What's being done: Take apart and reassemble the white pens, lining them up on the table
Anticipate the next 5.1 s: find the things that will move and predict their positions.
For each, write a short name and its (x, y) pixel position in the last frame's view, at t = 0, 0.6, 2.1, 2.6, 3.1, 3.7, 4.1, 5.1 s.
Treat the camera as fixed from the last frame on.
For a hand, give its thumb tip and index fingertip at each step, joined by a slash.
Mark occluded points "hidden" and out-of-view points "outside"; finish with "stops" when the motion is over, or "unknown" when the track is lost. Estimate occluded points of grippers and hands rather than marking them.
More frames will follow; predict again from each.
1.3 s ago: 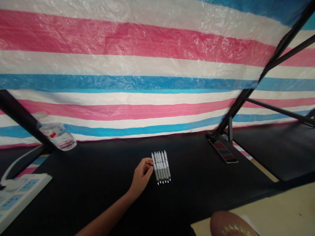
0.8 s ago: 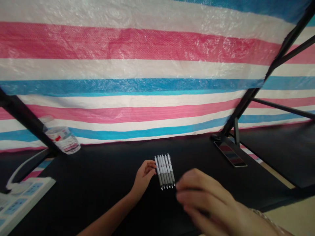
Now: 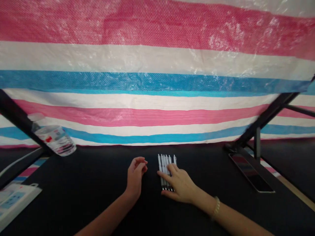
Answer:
white pen with gray grip: (160, 170) (160, 171) (154, 175) (156, 180) (155, 180) (156, 182) stops
left hand: (145, 164)/(144, 161) (162, 192)/(166, 174) (158, 167)/(159, 163) (157, 170)/(160, 169) (157, 168)/(158, 168) (156, 169)/(158, 168) (157, 170)/(159, 169) (155, 167)/(157, 166)
right hand: (162, 197)/(157, 173) (172, 187)/(174, 164) (163, 203)/(157, 195) (158, 192)/(151, 207) (159, 196)/(150, 206) (159, 198)/(154, 207) (159, 198)/(154, 205) (157, 208)/(153, 213)

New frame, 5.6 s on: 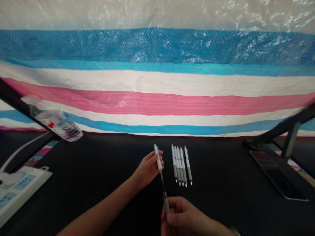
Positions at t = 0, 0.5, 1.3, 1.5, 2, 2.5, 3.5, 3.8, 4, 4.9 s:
left hand: (160, 155)/(161, 153) (166, 166)/(167, 164) (166, 168)/(166, 167) (165, 167)/(165, 166) (165, 166)/(165, 166) (166, 167)/(166, 166) (166, 166)/(168, 164) (166, 165)/(169, 163) (166, 162)/(166, 150) (164, 159)/(160, 147)
right hand: (168, 219)/(162, 219) (168, 210)/(163, 210) (169, 199)/(164, 202) (170, 193)/(163, 203) (169, 201)/(165, 205) (169, 202)/(166, 208) (169, 197)/(167, 205) (170, 195)/(167, 206) (171, 198)/(161, 200) (167, 218)/(161, 220)

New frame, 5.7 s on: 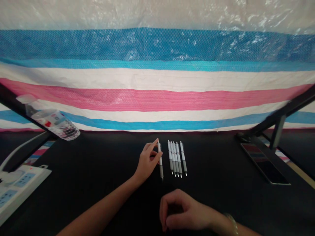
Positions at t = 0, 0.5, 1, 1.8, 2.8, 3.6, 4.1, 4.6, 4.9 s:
white pen with gray grip: (160, 161) (167, 158) (165, 159) stops
white pen with gray grip: (170, 157) (170, 156) (169, 156) (165, 164) (163, 173) stops
left hand: (162, 153)/(160, 140) (166, 167)/(175, 164) (163, 164)/(170, 166) (163, 154)/(164, 151) (163, 164)/(164, 162) (162, 161)/(163, 160) stops
right hand: (164, 224)/(165, 227) (174, 177)/(168, 174) (169, 177)/(168, 178) (178, 192)/(171, 192) (166, 191)/(163, 207) (166, 191)/(162, 195) (165, 194)/(161, 194) (164, 196)/(160, 195) (165, 199)/(166, 198)

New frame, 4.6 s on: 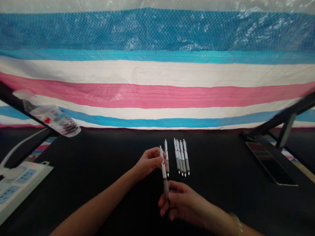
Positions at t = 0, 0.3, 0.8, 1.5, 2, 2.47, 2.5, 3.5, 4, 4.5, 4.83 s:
left hand: (164, 159)/(165, 157) (165, 160)/(166, 158) (162, 155)/(162, 154) (158, 150)/(159, 150) (166, 164)/(164, 162) (163, 162)/(164, 160) stops
right hand: (167, 196)/(162, 194) (167, 199)/(168, 197) (168, 209)/(167, 202) (168, 211)/(167, 202) (168, 200)/(168, 198) (169, 191)/(162, 195) (169, 195)/(164, 195) (166, 201)/(167, 200) (166, 200)/(166, 201) (166, 197)/(165, 203) (165, 200)/(165, 197)

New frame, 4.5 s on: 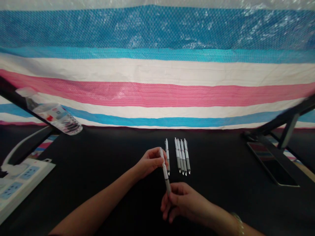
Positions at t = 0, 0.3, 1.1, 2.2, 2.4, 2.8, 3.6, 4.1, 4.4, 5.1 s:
white pen with gray grip: (165, 173) (166, 173) (166, 171) (163, 165) (163, 166) (162, 163) (162, 159) (164, 158) (164, 155) (164, 155)
left hand: (164, 161)/(165, 158) (164, 161)/(165, 159) (164, 158)/(168, 155) (165, 152)/(162, 143) (164, 150)/(161, 144) (163, 148)/(159, 141) (163, 146)/(159, 138) (164, 154)/(166, 143) (171, 181)/(175, 164) (171, 174)/(175, 164)
right hand: (167, 195)/(165, 201) (166, 199)/(166, 196) (169, 185)/(166, 196) (173, 202)/(160, 188) (174, 203)/(160, 189) (172, 207)/(162, 202) (172, 207)/(168, 207) (173, 209)/(169, 208) (182, 177)/(176, 173) (178, 176)/(174, 178)

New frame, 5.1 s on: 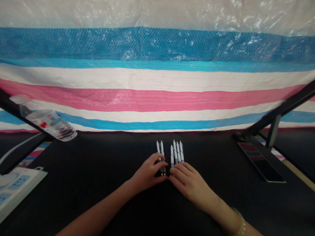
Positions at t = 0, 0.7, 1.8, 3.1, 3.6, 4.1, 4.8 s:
white pen with gray grip: (172, 161) (165, 165) (158, 180) (159, 181) (159, 182) (155, 177) (158, 182)
left hand: (167, 176)/(170, 166) (161, 155)/(160, 153) (156, 162)/(159, 163) (157, 162)/(159, 162) (156, 160)/(158, 161) (146, 151)/(147, 151) (156, 165)/(156, 166)
right hand: (173, 178)/(169, 180) (178, 174)/(182, 178) (166, 193)/(158, 206) (165, 200)/(161, 203) (163, 211)/(162, 206) (163, 216)/(165, 208) (164, 208)/(166, 206)

